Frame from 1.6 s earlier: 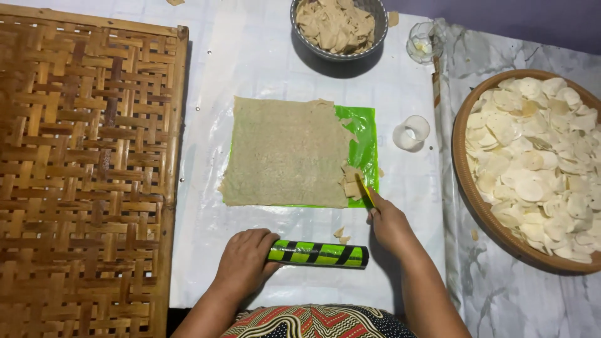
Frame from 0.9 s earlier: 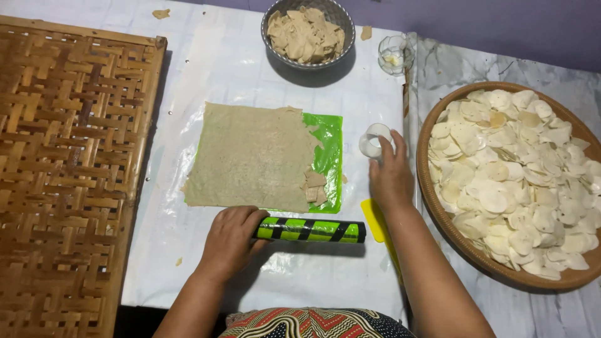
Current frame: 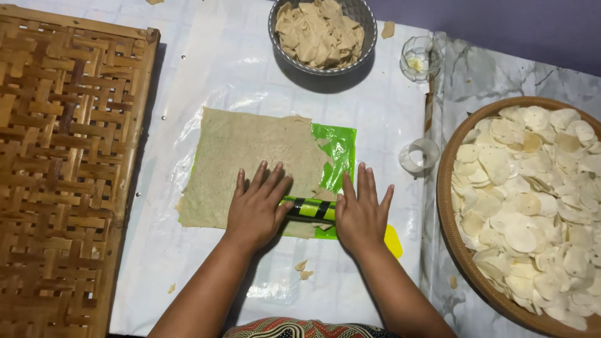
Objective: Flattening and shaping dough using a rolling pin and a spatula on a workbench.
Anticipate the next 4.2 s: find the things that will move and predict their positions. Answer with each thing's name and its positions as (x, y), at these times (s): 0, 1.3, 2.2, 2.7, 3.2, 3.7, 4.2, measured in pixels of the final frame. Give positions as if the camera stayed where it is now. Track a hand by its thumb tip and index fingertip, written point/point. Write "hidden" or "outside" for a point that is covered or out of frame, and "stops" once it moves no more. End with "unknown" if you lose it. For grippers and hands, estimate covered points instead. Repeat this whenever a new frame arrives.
green and black striped rolling pin: (308, 209) (310, 205) (318, 158) (319, 127) (311, 164) (311, 130) (318, 142)
left hand: (294, 203)/(290, 178) (269, 206)/(278, 188) (282, 140)/(273, 112) (296, 85)/(282, 69) (282, 169)/(279, 141) (280, 84)/(268, 61) (287, 102)/(273, 78)
right hand: (341, 193)/(346, 175) (347, 228)/(346, 202) (337, 159)/(357, 136) (341, 102)/(350, 94) (333, 186)/(339, 161) (336, 101)/(354, 95) (348, 162)/(350, 136)

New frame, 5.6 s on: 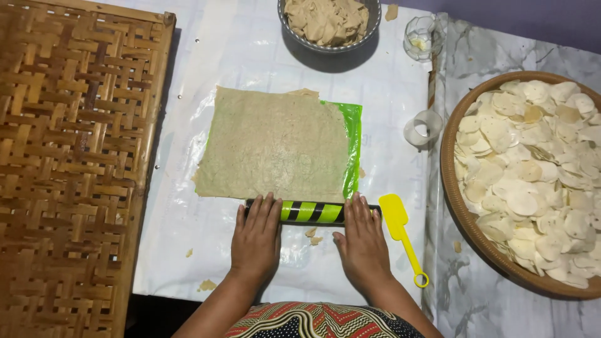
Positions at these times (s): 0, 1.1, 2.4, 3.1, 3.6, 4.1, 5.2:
green and black striped rolling pin: (313, 212) (243, 151) (241, 153) (241, 153) (241, 153) (245, 154) (306, 95)
yellow plastic spatula: (403, 236) (318, 199) (378, 211) stops
small dough scrap: hidden hidden (312, 211) (314, 191) (326, 138) (327, 113) hidden
left hand: (279, 225)/(277, 200) (245, 177)/(222, 153) (293, 198)/(295, 191) (308, 197)/(312, 183) (307, 172)/(301, 155) (252, 178)/(228, 158) (301, 59)/(289, 46)
right hand: (336, 234)/(348, 201) (313, 199)/(312, 202) (329, 219)/(325, 213) (317, 205)/(319, 187) (335, 134)/(331, 127) (333, 112)/(333, 100) (337, 73)/(349, 69)

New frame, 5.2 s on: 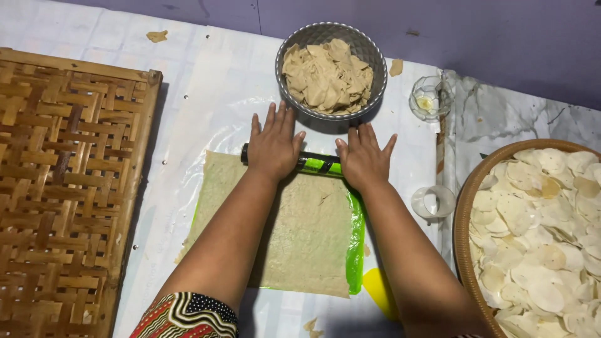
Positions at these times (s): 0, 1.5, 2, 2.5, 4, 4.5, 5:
green and black striped rolling pin: (308, 163) (314, 174) (309, 219) (253, 212) stops
yellow plastic spatula: (382, 296) (382, 296) (382, 296) (386, 295) (325, 82) (328, 100) (339, 95)
lump of beige dough: hidden hidden hidden hidden (291, 66) (292, 69) (306, 51)
left hand: (303, 129)/(291, 111) (290, 142)/(276, 114) (285, 227)/(281, 202) (254, 236)/(231, 228) (302, 99)/(278, 78) (303, 101)/(277, 78) (325, 92)/(293, 16)
right hand: (340, 138)/(352, 130) (329, 157)/(355, 133) (368, 264)/(388, 241) (384, 306)/(389, 293) (317, 82)/(321, 83) (318, 87)/(314, 92) (332, 75)/(324, 75)

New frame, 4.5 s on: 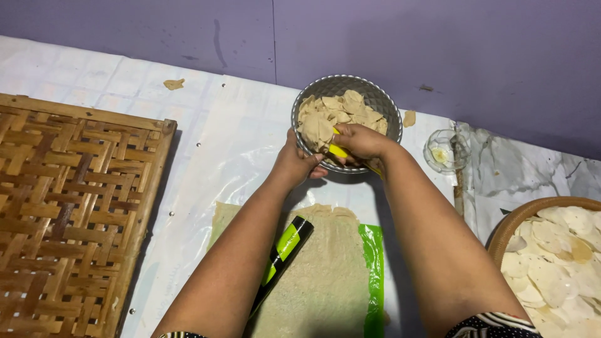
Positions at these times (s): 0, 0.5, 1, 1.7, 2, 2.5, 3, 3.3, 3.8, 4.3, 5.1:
green and black striped rolling pin: (269, 272) (269, 272) (269, 272) (269, 272) (269, 272) (269, 272) (260, 270) (268, 267) (353, 278) (350, 265) (358, 275)
yellow plastic spatula: (347, 155) (360, 152) (386, 161) (395, 307) (388, 304) (392, 307) outside outside outside outside outside
lump of beige dough: (316, 132) (336, 123) (373, 116) (373, 269) (381, 270) (371, 279) (370, 271) stops
left hand: (321, 155)/(294, 129) (348, 153)/(319, 81) (323, 135)/(329, 115) (369, 237)/(365, 207) (373, 288)/(371, 257) (372, 288)/(362, 254) (265, 295)/(233, 266) (251, 307)/(242, 281) (336, 297)/(346, 265) (340, 248)/(335, 222) (342, 263)/(330, 237)
right hand: (336, 139)/(331, 143) (351, 130)/(343, 129) (380, 130)/(370, 120) (391, 324)/(382, 281) (388, 314)/(380, 283) (386, 316)/(382, 280) outside outside (366, 302)/(384, 262) (372, 257)/(392, 230) outside

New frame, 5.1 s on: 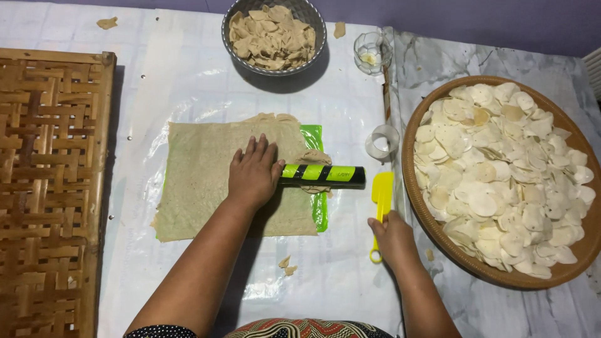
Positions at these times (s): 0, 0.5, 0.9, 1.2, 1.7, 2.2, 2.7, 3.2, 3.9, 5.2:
green and black striped rolling pin: (302, 174) (300, 170) (297, 189) (299, 207) (299, 235) (297, 190) (295, 161) (286, 149) (282, 160) (287, 168)
yellow plastic spatula: (380, 212) (380, 199) stops
left hand: (283, 160)/(274, 146) (285, 126)/(267, 104) (278, 160)/(271, 132) (279, 197)/(273, 169) (262, 240)/(273, 220) (274, 180)/(264, 158) (260, 127)/(250, 106) (252, 122)/(239, 97) (249, 151)/(232, 127) (251, 169)/(238, 143)
right hand: (370, 222)/(381, 226) (332, 128)/(332, 111) (319, 159)/(327, 134) (317, 200)/(331, 172) (338, 249)/(333, 223) (314, 182)/(331, 165) (322, 134)/(338, 116) (307, 134)/(328, 119) (297, 160)/(324, 131) (302, 174)/(323, 147)

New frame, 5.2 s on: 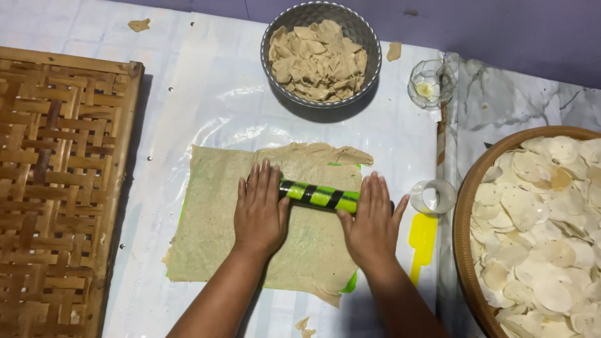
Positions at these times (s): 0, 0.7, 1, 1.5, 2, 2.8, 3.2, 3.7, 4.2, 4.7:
green and black striped rolling pin: (324, 197) (321, 186) (326, 152) (329, 179) (320, 217) (305, 274) (318, 246) (326, 262) (334, 249) (326, 287)
left hand: (289, 197)/(278, 168) (289, 178)/(275, 147) (295, 112)/(275, 93) (293, 148)/(285, 121) (304, 165)/(284, 135) (284, 283)/(281, 248) (279, 258)/(286, 234) (308, 242)/(305, 216) (319, 221)/(314, 193) (293, 292)/(299, 267)
right hand: (340, 207)/(365, 180) (336, 189)/(367, 159) (345, 116)/(366, 113) (356, 199)/(364, 173) (354, 177)/(366, 155) (335, 289)/(348, 256) (361, 269)/(356, 240) (362, 238)/(372, 218) (367, 220)/(382, 198) (351, 306)/(356, 276)

